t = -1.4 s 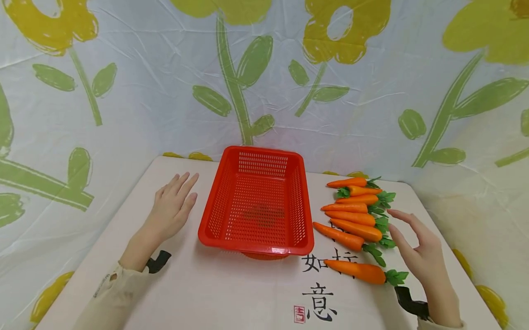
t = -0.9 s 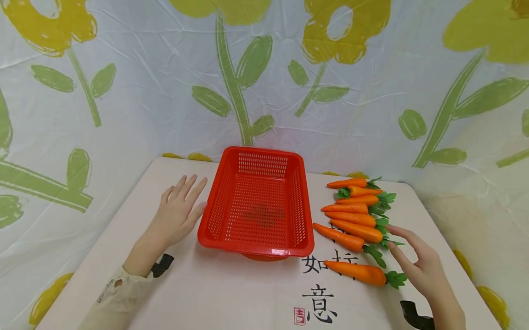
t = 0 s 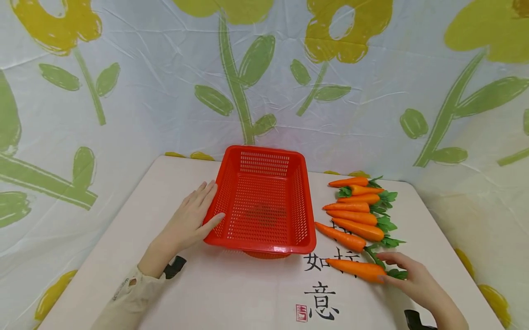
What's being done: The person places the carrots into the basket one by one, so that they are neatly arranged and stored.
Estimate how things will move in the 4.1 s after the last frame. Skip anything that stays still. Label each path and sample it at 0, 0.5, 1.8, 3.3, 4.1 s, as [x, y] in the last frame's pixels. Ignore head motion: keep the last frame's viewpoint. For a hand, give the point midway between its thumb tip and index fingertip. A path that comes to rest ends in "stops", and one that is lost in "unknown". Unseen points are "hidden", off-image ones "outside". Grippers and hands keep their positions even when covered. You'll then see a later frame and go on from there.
orange toy carrot: [363, 270] [363, 271] [373, 252] [348, 189] [310, 163]
right hand: [379, 269] [378, 276] [385, 258] [363, 195] [322, 166]

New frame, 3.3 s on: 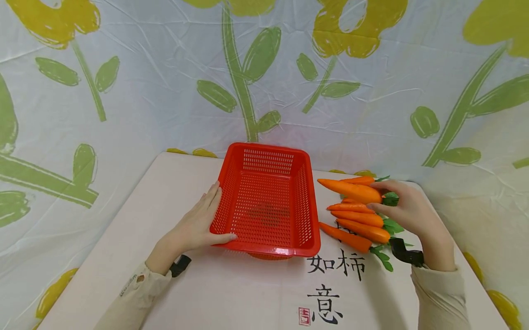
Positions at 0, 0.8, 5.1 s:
orange toy carrot: [356, 192] [316, 163] hidden
right hand: [371, 197] [329, 167] unknown

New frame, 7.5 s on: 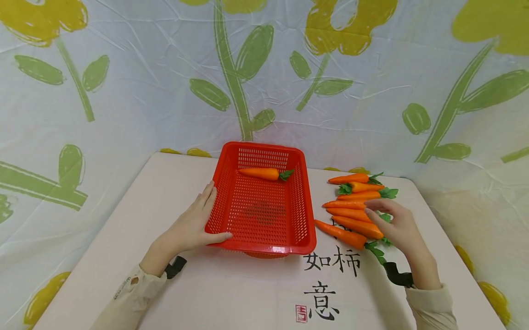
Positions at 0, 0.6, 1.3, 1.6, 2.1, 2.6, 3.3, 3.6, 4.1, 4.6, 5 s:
orange toy carrot: [345, 237] [345, 237] [345, 235] [345, 235] [349, 222] [355, 205] [340, 183] [327, 174] [300, 162] [278, 163] [269, 163]
right hand: [368, 209] [360, 239] [357, 243] [358, 242] [364, 231] [371, 213] [357, 188] [343, 181] [315, 168] [290, 165] [283, 165]

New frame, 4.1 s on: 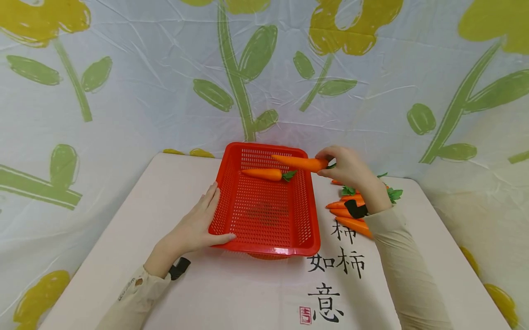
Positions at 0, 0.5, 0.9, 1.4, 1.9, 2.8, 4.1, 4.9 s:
orange toy carrot: [304, 163] [281, 163] [273, 164] [264, 168] [262, 178] [263, 182] [265, 183] [267, 184]
right hand: [319, 168] [294, 166] [286, 166] [276, 171] [273, 178] [278, 182] [278, 178] [287, 157]

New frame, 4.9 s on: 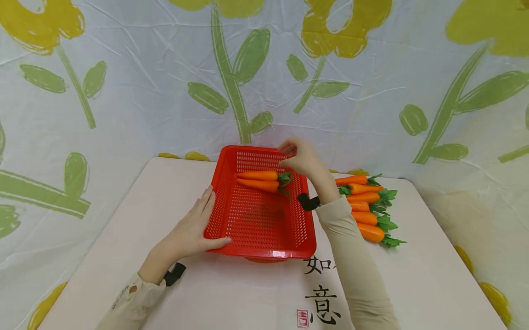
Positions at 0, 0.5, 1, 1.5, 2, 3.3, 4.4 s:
orange toy carrot: [370, 233] [370, 233] [370, 233] [370, 233] [370, 233] [361, 226] [357, 221]
right hand: [281, 158] [315, 158] [369, 168] [380, 205] [377, 226] [378, 235] [374, 230]

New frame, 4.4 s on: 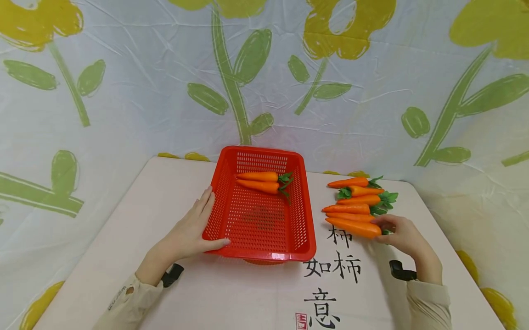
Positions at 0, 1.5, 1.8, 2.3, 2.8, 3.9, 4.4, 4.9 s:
orange toy carrot: [359, 227] [345, 190] [336, 184] [317, 175] [295, 172] [261, 189] [256, 193] [261, 196]
right hand: [374, 233] [362, 195] [352, 188] [333, 179] [311, 174] [275, 184] [269, 190] [258, 177]

